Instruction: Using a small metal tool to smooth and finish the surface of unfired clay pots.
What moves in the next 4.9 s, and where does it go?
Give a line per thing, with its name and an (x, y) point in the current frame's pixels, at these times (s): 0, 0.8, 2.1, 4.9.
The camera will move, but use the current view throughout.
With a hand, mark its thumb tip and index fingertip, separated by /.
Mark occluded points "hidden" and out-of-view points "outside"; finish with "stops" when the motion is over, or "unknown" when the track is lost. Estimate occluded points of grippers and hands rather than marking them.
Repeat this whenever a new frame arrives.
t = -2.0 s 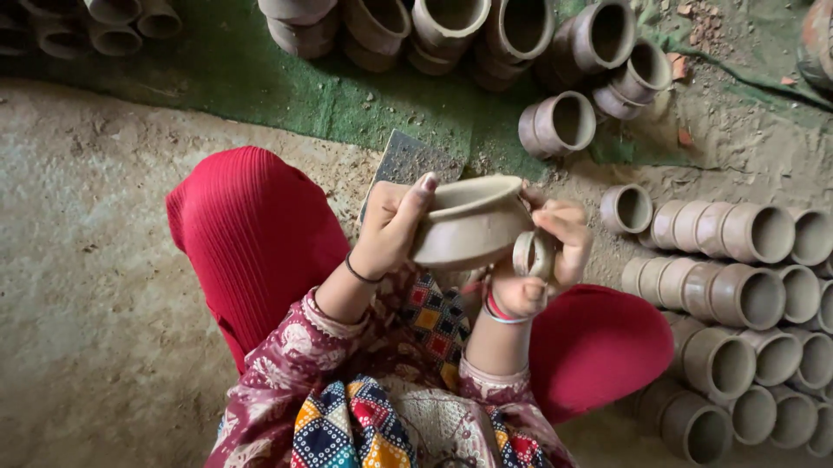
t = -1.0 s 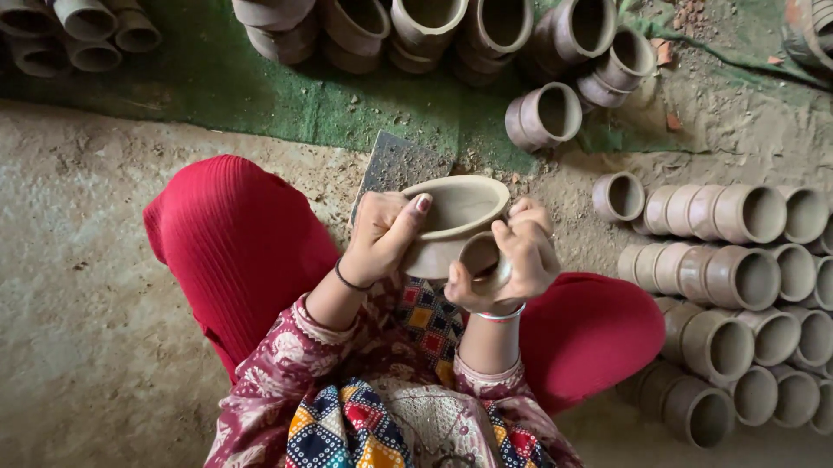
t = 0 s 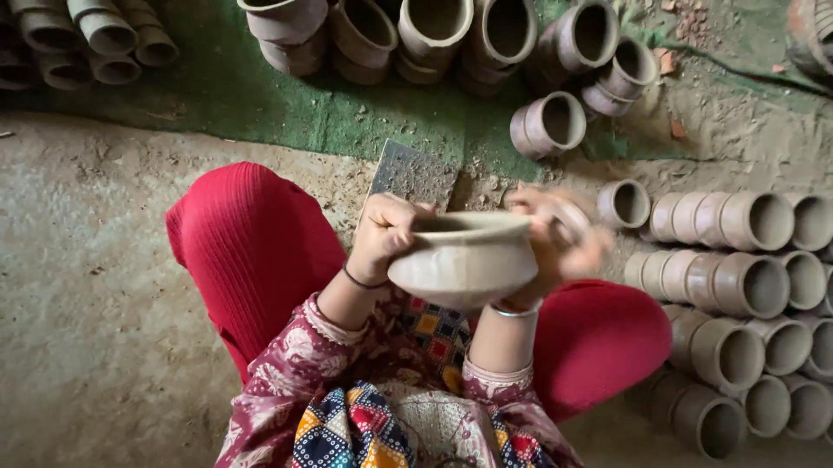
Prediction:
smooth grey-beige clay pot: (463, 257) (453, 214) (476, 246) (612, 204)
ring-shaped metal scraping tool: (568, 222) (471, 259) (547, 204) hidden
left hand: (400, 226)/(394, 246) (435, 204)/(422, 235) (448, 242)/(423, 248) (442, 242)/(450, 249)
right hand: (609, 265)/(568, 224) (433, 265)/(485, 222) (580, 204)/(539, 182) (590, 191)/(597, 178)

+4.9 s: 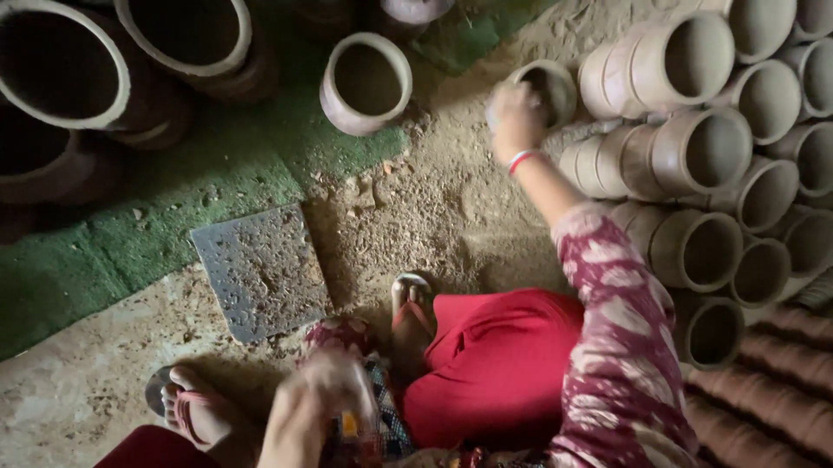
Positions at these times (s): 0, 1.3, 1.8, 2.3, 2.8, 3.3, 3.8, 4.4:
pinkish unfired clay pot: (366, 82) (394, 134) (439, 275) (433, 246) (437, 244) (433, 267) (433, 267) (417, 285)
ring-shaped metal scraping tool: hidden (454, 57) (542, 216) (525, 201) (527, 199) (561, 237) (549, 241) (461, 379)
left hand: (309, 385)/(331, 372) outside unknown
right hand: (499, 110)/(498, 90) (443, 68)/(444, 46) (559, 238)/(513, 204) (530, 221)/(531, 159) (536, 214)/(539, 149) (586, 259)/(549, 196) (575, 273)/(537, 210) (536, 338)/(521, 264)

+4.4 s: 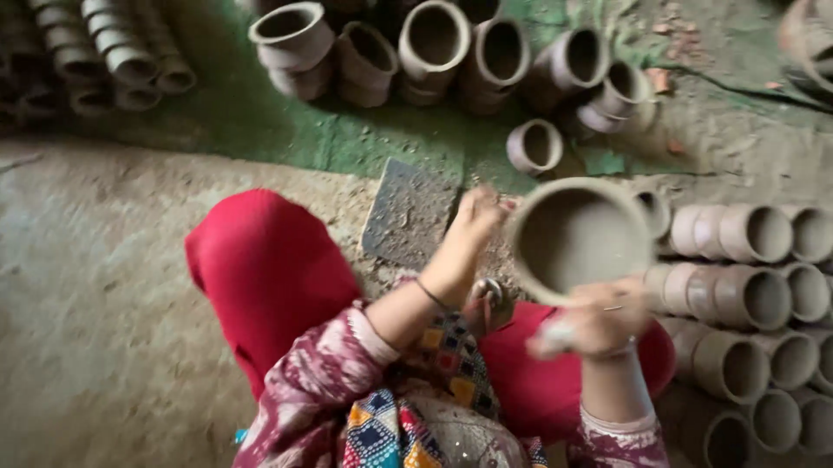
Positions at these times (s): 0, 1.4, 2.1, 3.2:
pinkish unfired clay pot: (581, 243) (472, 271) (511, 241) (514, 235)
ring-shaped metal scraping tool: (557, 334) (502, 260) (564, 257) (580, 266)
left hand: (508, 219)/(496, 181) (466, 251)/(485, 167) (464, 250)/(506, 196) (469, 259)/(472, 185)
right hand: (654, 307)/(657, 263) (481, 271)/(487, 238) (540, 255)/(566, 234) (567, 268)/(588, 246)

